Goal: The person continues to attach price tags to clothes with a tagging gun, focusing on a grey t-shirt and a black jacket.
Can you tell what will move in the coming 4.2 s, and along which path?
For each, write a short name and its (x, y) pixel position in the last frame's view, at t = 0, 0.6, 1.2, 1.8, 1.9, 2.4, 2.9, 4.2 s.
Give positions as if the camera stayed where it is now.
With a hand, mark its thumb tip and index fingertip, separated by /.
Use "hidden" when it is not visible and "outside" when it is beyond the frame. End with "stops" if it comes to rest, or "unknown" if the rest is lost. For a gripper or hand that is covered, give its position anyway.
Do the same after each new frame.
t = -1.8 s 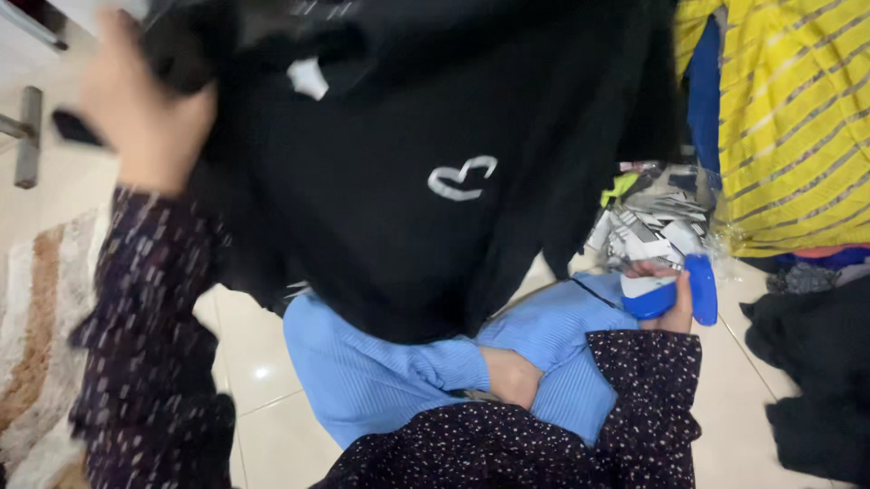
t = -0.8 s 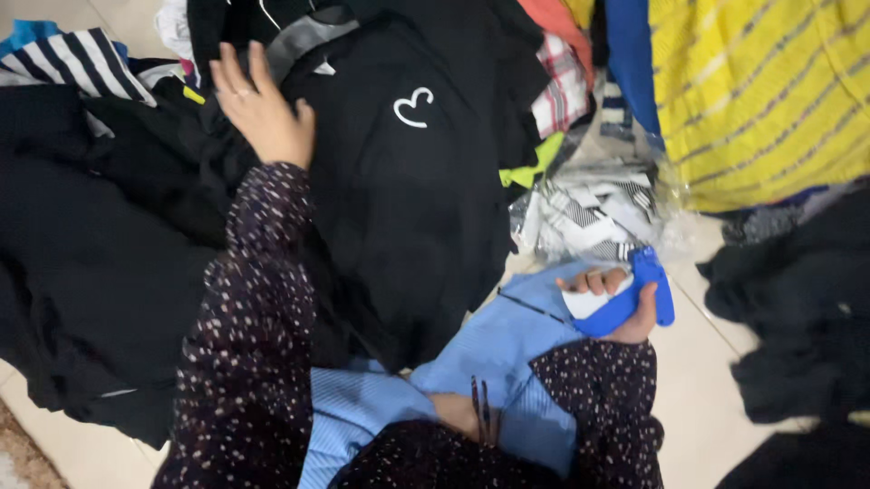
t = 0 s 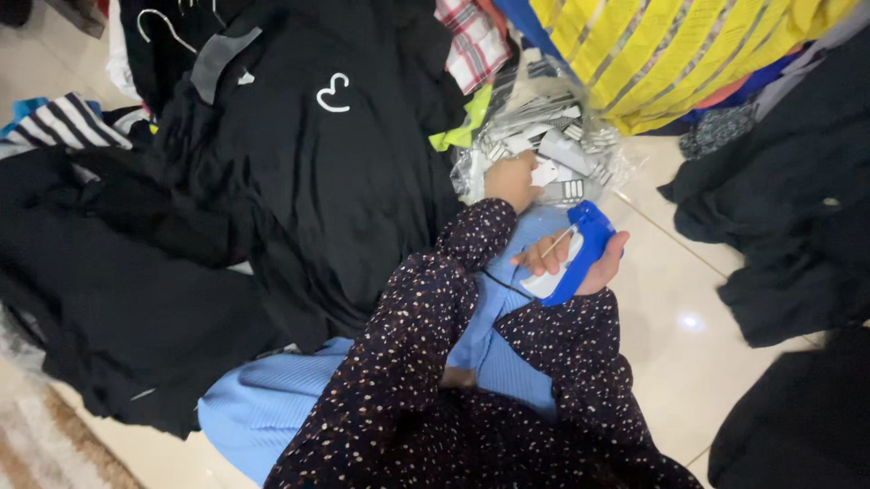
blue and white tagging gun: (572, 255) (562, 264) (441, 380) (428, 388) (428, 382) (411, 372) (522, 301) (510, 295)
black shirt with white heart, on hanger: (319, 170) (319, 170) (319, 170) (319, 170) (319, 170) (319, 170) (319, 170) (352, 173)
striped price tag: hidden (480, 178) (384, 347) (354, 389) (351, 396) (365, 367) (515, 269) (501, 280)
left hand: (542, 199)/(534, 177) (479, 194)/(471, 183) (386, 361)/(373, 340) (363, 400)/(353, 387) (360, 406)/(354, 399) (368, 402)/(356, 389) (237, 236)/(238, 227) (242, 144)/(221, 129)
right hand: (629, 241)/(562, 270) (608, 247)/(547, 265) (428, 381)/(424, 393) (412, 387)/(412, 396) (413, 384)/(413, 384) (395, 375)/(399, 371) (546, 289)/(528, 310) (534, 284)/(501, 306)

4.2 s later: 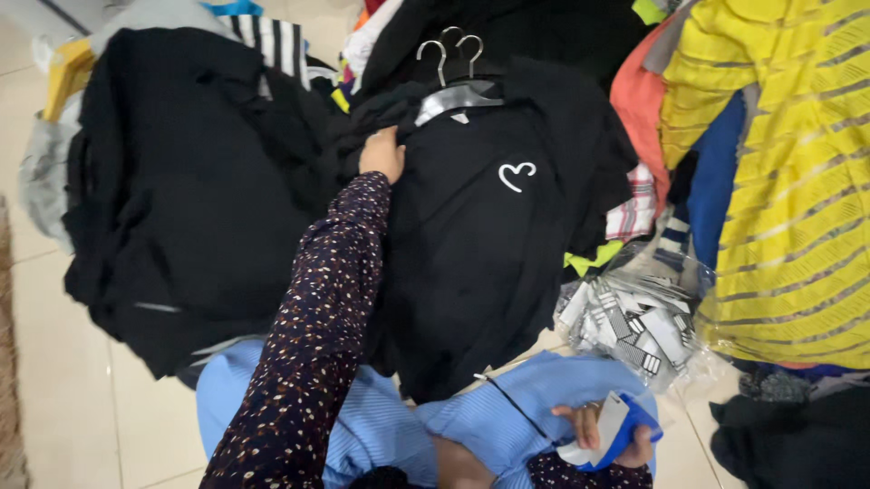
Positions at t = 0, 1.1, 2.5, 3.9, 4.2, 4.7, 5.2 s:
blue and white tagging gun: (616, 432) (610, 435) (478, 414) (464, 409) (457, 405) (446, 394) (550, 447)
black shirt with white heart, on hanger: (469, 231) (456, 312) (453, 310) (435, 336) (438, 329) (431, 335) (437, 331)
striped price tag: (612, 413) (601, 403) (455, 375) (438, 373) (437, 367) (426, 359) (436, 375)
left hand: (407, 153)/(398, 132) (405, 341)/(382, 325) (460, 368)/(456, 353) (432, 394)/(424, 388) (429, 379)/(425, 374) (422, 389)/(423, 373) (437, 390)/(428, 374)
right hand: (648, 436)/(600, 437) (642, 430)/(589, 438) (458, 396)/(458, 425) (441, 397)/(451, 404) (433, 402)/(448, 397) (426, 396)/(450, 384) (555, 424)/(532, 441)

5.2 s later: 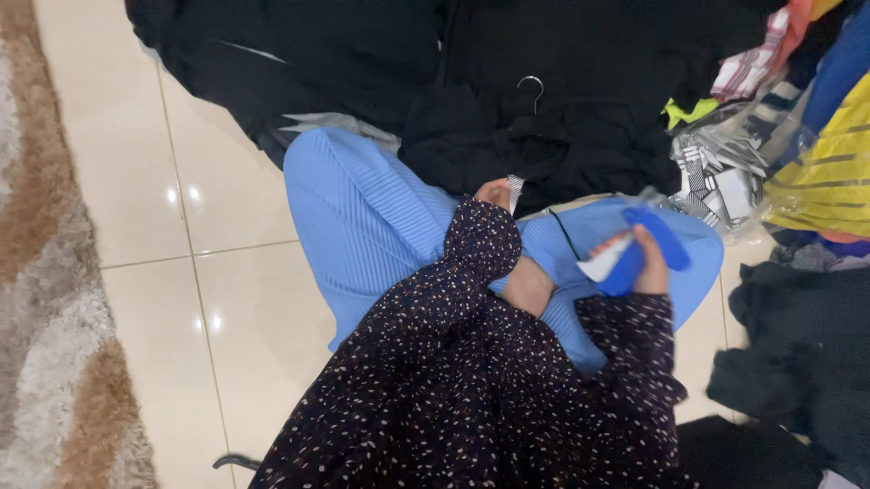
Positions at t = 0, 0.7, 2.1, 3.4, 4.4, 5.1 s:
blue and white tagging gun: (632, 253) (645, 234) outside (771, 222) (706, 218) (646, 198)
black shirt with white heart, on hanger: (523, 149) (528, 148) hidden outside stops
plain black top on grey hanger: (557, 41) (557, 41) (557, 41) (557, 41) (596, 57) (662, 102)
striped price tag: (514, 192) (493, 184) hidden outside stops
left hand: (514, 205)/(508, 188) (490, 157)/(481, 143) unknown
right hand: (644, 232)/(612, 249) (640, 231)/(627, 235) outside (767, 227)/(750, 214) (689, 221)/(683, 216) (609, 203)/(630, 174)

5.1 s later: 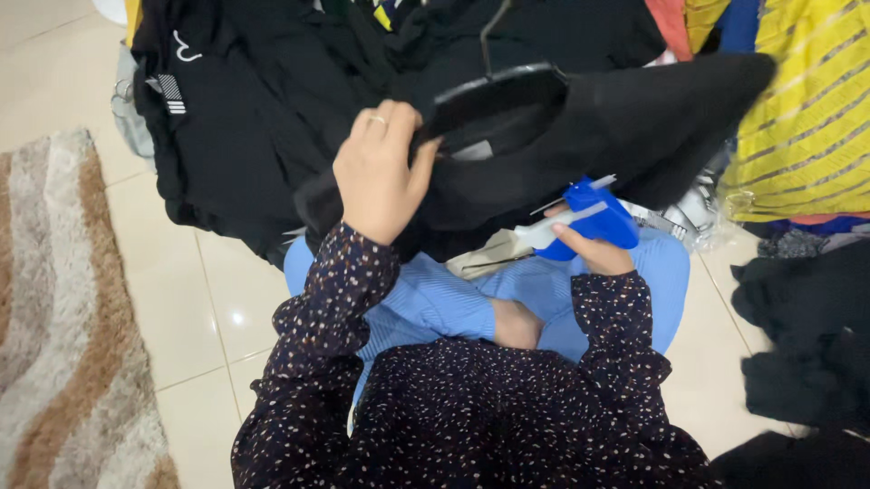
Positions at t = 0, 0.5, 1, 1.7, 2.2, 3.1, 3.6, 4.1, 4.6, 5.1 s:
blue and white tagging gun: (582, 224) (588, 255) (674, 281) (691, 272) (660, 260) (534, 274) (519, 260) (554, 235) (529, 189) (515, 189)
plain black top on grey hanger: (530, 156) (504, 191) (493, 200) (484, 193) (484, 193) (484, 193) (484, 193) (484, 193) (490, 182) (483, 187)
striped price tag: hidden hidden hidden hidden (584, 225) (516, 250) (510, 238) (551, 221) (521, 184) (507, 191)
left hand: (434, 150)/(418, 136) (462, 144)/(454, 134) (517, 145)/(522, 119) (662, 204)/(670, 202) (599, 209)/(593, 200) (503, 248)/(502, 239) (479, 220)/(485, 215) (480, 176)/(474, 165) (484, 174)/(481, 173) (481, 183)/(481, 181)
right hand: (552, 236)/(563, 208) (568, 267)/(574, 260) (668, 295)/(652, 289) (696, 282)/(678, 283) (658, 258)/(645, 257) (516, 275)/(509, 282) (503, 261)/(502, 266) (543, 233)/(535, 241) (519, 191)/(516, 199) (503, 192)/(501, 202)

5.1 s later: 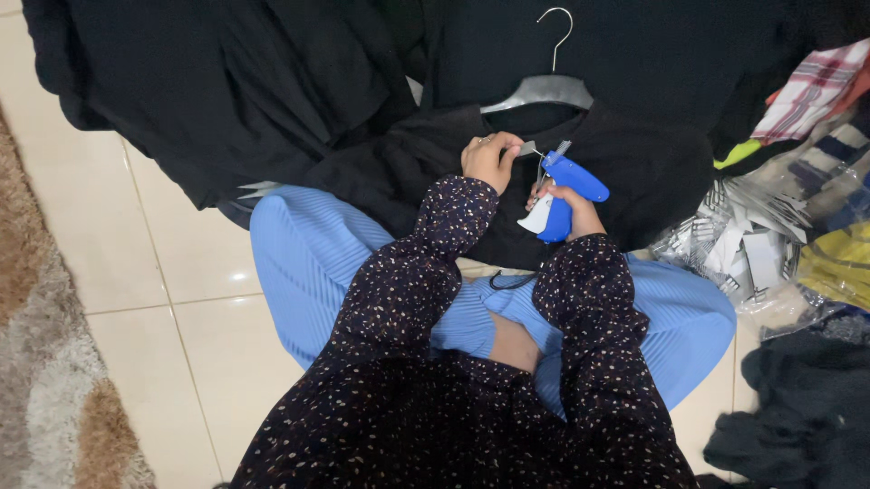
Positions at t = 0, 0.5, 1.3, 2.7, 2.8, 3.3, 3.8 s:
blue and white tagging gun: (563, 194) (560, 193) (552, 197) (646, 219) (660, 187) (675, 172) (849, 335)
plain black top on grey hanger: (523, 187) (518, 187) (517, 177) (533, 195) (539, 200) (524, 230) outside
striped price tag: (546, 168) (544, 168) (539, 173) (526, 163) (517, 159) (517, 159) (635, 121)
left hand: (519, 158)/(519, 155) (520, 158)/(520, 156) (528, 173)/(531, 168) (526, 165)/(523, 158) (525, 157)/(516, 134) (472, 152)/(454, 140) (458, 171)/(394, 151)
right hand: (546, 195)/(539, 204) (542, 195)/(535, 204) (538, 193)/(533, 196) (634, 217)/(617, 217) (643, 191)/(662, 165) (642, 195)/(669, 168) outside/(869, 294)

